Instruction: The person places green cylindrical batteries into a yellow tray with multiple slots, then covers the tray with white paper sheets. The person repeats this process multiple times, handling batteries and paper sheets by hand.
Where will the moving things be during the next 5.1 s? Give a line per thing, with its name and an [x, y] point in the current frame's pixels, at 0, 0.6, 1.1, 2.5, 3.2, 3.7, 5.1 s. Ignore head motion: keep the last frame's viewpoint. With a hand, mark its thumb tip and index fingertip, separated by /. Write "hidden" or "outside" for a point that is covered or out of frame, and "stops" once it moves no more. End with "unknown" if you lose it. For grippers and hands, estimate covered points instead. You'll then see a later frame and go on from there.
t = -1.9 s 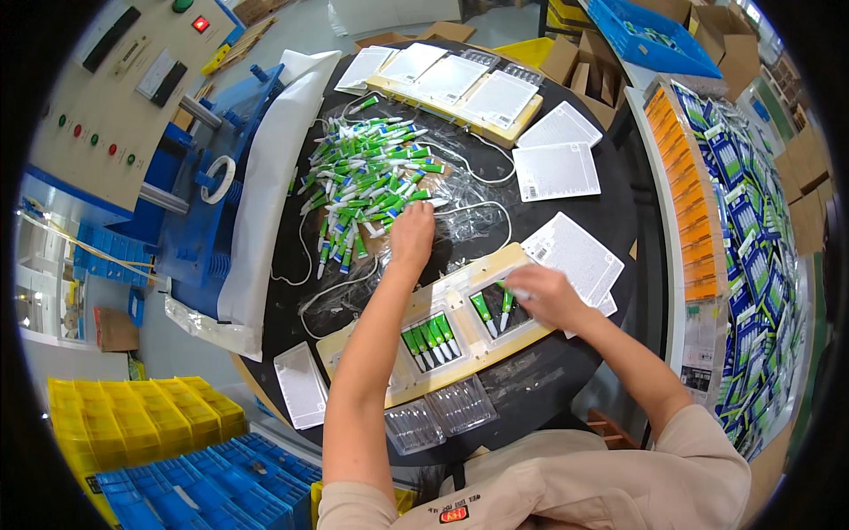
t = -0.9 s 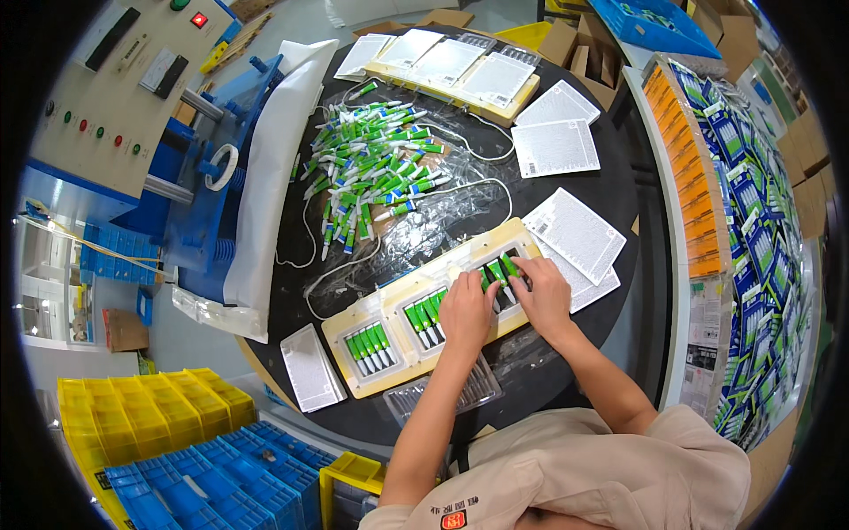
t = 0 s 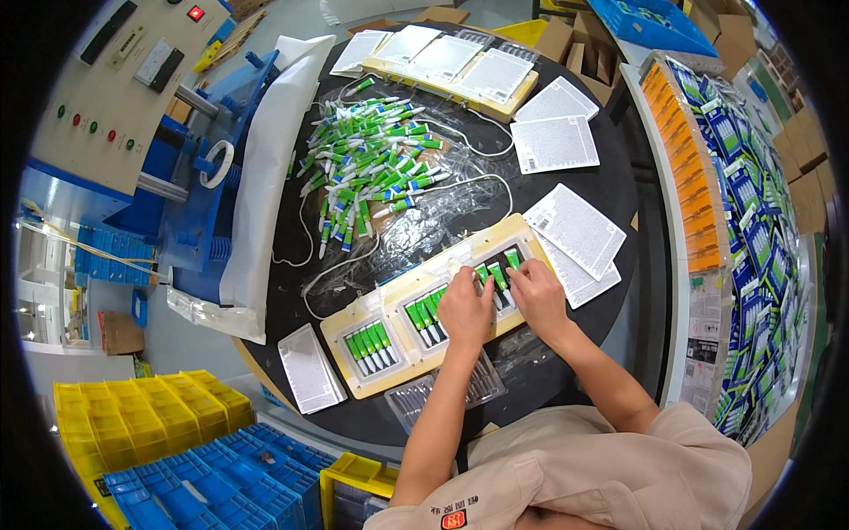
green and white tube: [513, 261] [501, 268] [508, 269] [507, 267] [515, 289] [546, 265] [513, 268]
left hand: [491, 277]/[473, 279] [488, 279]/[472, 281] [487, 280]/[471, 282] [490, 281]/[471, 284] [463, 281]/[478, 269] [518, 314]/[506, 281] [535, 307]/[526, 272]
right hand: [514, 282]/[511, 268] [507, 286]/[507, 272] [509, 294]/[509, 281] [513, 280]/[515, 264] [503, 296]/[506, 284] [547, 270]/[549, 256] [554, 264]/[551, 255]

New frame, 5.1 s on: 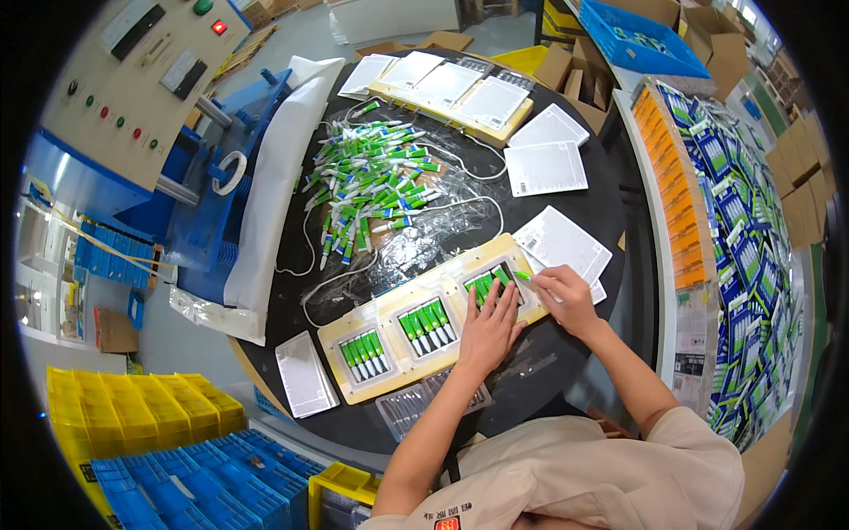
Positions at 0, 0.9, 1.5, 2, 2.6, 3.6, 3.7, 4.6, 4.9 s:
white backing card: [569, 246] [569, 246] [565, 252] [580, 263] [573, 266] stops
green and white tube: [528, 280] [506, 274] stops
left hand: [524, 323]/[515, 289] [509, 324]/[499, 288] [508, 338]/[497, 303] [511, 331]/[499, 294] [502, 335]/[498, 299] [484, 357]/[476, 337] [490, 347]/[481, 329] [497, 336]/[497, 323] [498, 344]/[498, 327]
right hand: [541, 281]/[538, 272] [516, 310]/[509, 288] [584, 278]/[564, 260] [592, 286]/[580, 267] [604, 302]/[593, 280] [593, 311]/[575, 290] [578, 316]/[562, 295] [517, 322]/[518, 317] [520, 317]/[510, 306]

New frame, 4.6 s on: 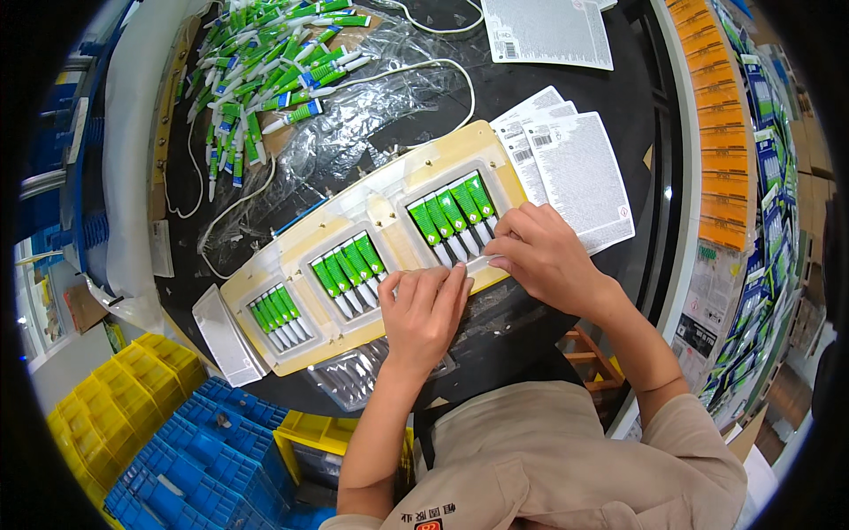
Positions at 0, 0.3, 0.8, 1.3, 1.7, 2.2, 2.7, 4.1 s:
white backing card: [582, 179] [582, 179] [581, 182] [580, 201] [478, 223] [471, 221] [469, 232] [469, 232]
white backing card: [525, 159] [525, 159] [525, 159] [525, 159] [525, 159] [525, 159] [566, 166] [362, 288]
white backing card: [227, 337] [227, 337] [227, 337] [227, 337] [226, 338] [226, 336] [218, 353] [290, 324]
left hand: [463, 279]/[463, 266] [463, 289]/[463, 270] [399, 349]/[387, 333] [273, 365]/[240, 348] [262, 359]/[245, 343] [263, 355]/[247, 339] [248, 360]/[239, 345] [326, 324]/[295, 292]
right hand: [493, 263]/[496, 256] [497, 255]/[484, 239] [591, 237]/[571, 201] [610, 233]/[589, 207] [500, 259]/[482, 231] [481, 256]/[471, 220] [585, 220]/[569, 179] [399, 327]/[357, 270]

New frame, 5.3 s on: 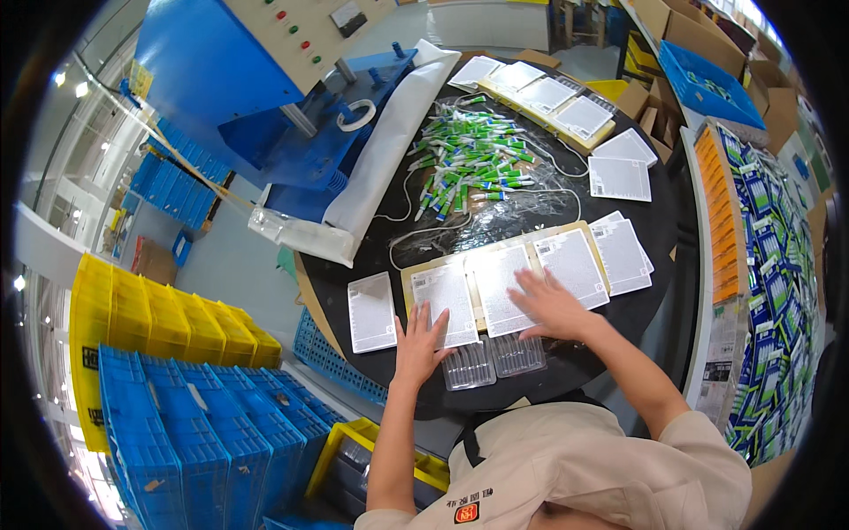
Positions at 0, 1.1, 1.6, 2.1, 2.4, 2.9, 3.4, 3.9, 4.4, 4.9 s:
white backing card: [507, 288] [555, 102] stops
white backing card: [444, 305] hidden [590, 126] stops
white-backed blister pack: [584, 118] [584, 118] [517, 287] [517, 283] [553, 285] [636, 210] hidden hidden hidden hidden
white-backed blister pack: [547, 94] [547, 94] [554, 263] [539, 281] [570, 282] [644, 216] hidden hidden hidden hidden
white-backed blister pack: [515, 77] [515, 77] [515, 77] [515, 77] [584, 282] [648, 223] hidden hidden hidden hidden
clear plastic blister tray: hidden [451, 363] [451, 363] [451, 363] [451, 363] [450, 359] [449, 360] [443, 366] [436, 299] [437, 300]
clear plastic blister tray: hidden [514, 355] [514, 355] [514, 355] [514, 355] [514, 355] [508, 354] [513, 354] [503, 291] [502, 290]
left hand: [450, 351]/[443, 309] [424, 419]/[448, 408] [368, 379]/[384, 369] [334, 349]/[350, 343] [334, 353]/[347, 349] [446, 392]/[444, 379] [443, 393]/[448, 386] [443, 393]/[444, 387] [440, 336]/[439, 331] [451, 343]/[444, 328]
right hand: [528, 324]/[521, 283] [653, 283]/[643, 265] [560, 319]/[549, 297] [549, 321]/[541, 297] [573, 335]/[568, 309] [689, 250]/[687, 249] [519, 391]/[523, 374] [525, 381]/[525, 375] [520, 329]/[517, 318] [511, 387]/[513, 365]

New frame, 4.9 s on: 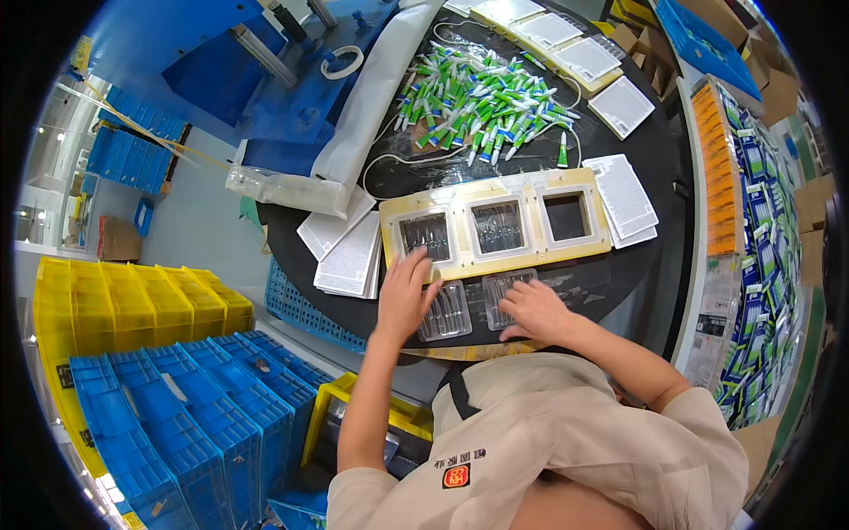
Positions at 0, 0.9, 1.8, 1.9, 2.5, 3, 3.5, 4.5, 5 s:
clear plastic blister tray: [509, 298] [513, 297] [567, 216] stops
green and white tube: hidden hidden hidden [430, 137] [425, 163] [392, 222] [412, 232] [405, 233] [405, 233]
green and white tube: hidden hidden hidden hidden [518, 137] [450, 195] [420, 229] stops
left hand: [440, 287]/[432, 270] [502, 355]/[510, 335] [449, 181]/[442, 170] [444, 157]/[435, 148] [435, 161]/[431, 163] [391, 226]/[387, 225] [418, 243]/[404, 244] [430, 280]/[416, 247] [440, 278]/[430, 253]
right hand: [507, 332]/[509, 309] [517, 319]/[522, 316] [560, 234]/[558, 230] [557, 235]/[556, 229] [520, 158]/[517, 152] [470, 213]/[460, 199] [441, 255]/[427, 243] [464, 153]/[453, 146] [457, 158]/[451, 146]

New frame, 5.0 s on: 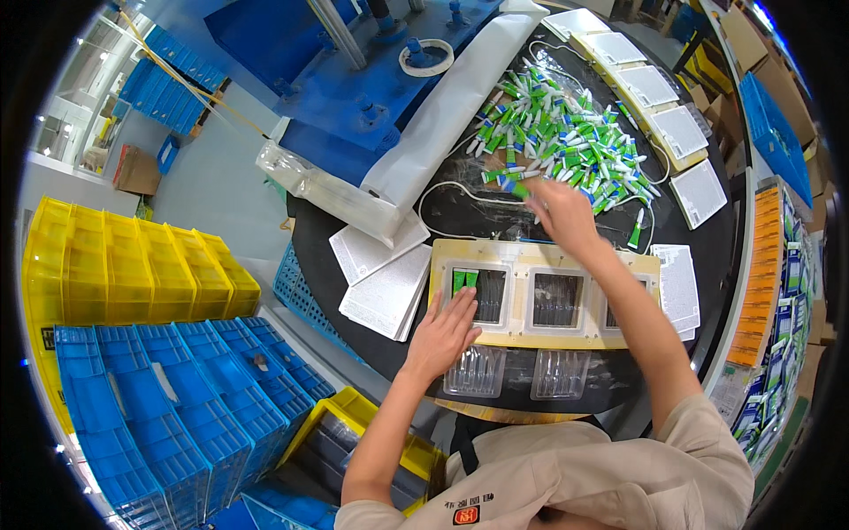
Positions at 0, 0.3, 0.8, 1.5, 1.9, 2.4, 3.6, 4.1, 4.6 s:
green and white tube: [517, 191] [490, 289] [480, 285] stops
green and white tube: [501, 174] [501, 174] [501, 174] [513, 174] [493, 291] [488, 284] [494, 290] stops
green and white tube: hidden hidden hidden [532, 244] [505, 286] [497, 289] [497, 289] hidden hidden
green and white tube: hidden hidden hidden hidden hidden hidden hidden [552, 191] [555, 223]
left hand: [478, 331]/[474, 302] [476, 329]/[470, 298] [467, 325]/[470, 293] [505, 183]/[503, 174] [486, 316]/[493, 300] [492, 321]/[491, 299] [526, 314]/[540, 301] [558, 210]/[543, 209] [545, 233]/[534, 231]
right hand: [530, 206]/[527, 191] [503, 305]/[496, 290] [480, 322]/[480, 288] [541, 252]/[540, 239] [515, 318]/[508, 301] [520, 287]/[515, 273] [553, 320]/[546, 306] [580, 221]/[590, 222] [593, 226]/[592, 223]

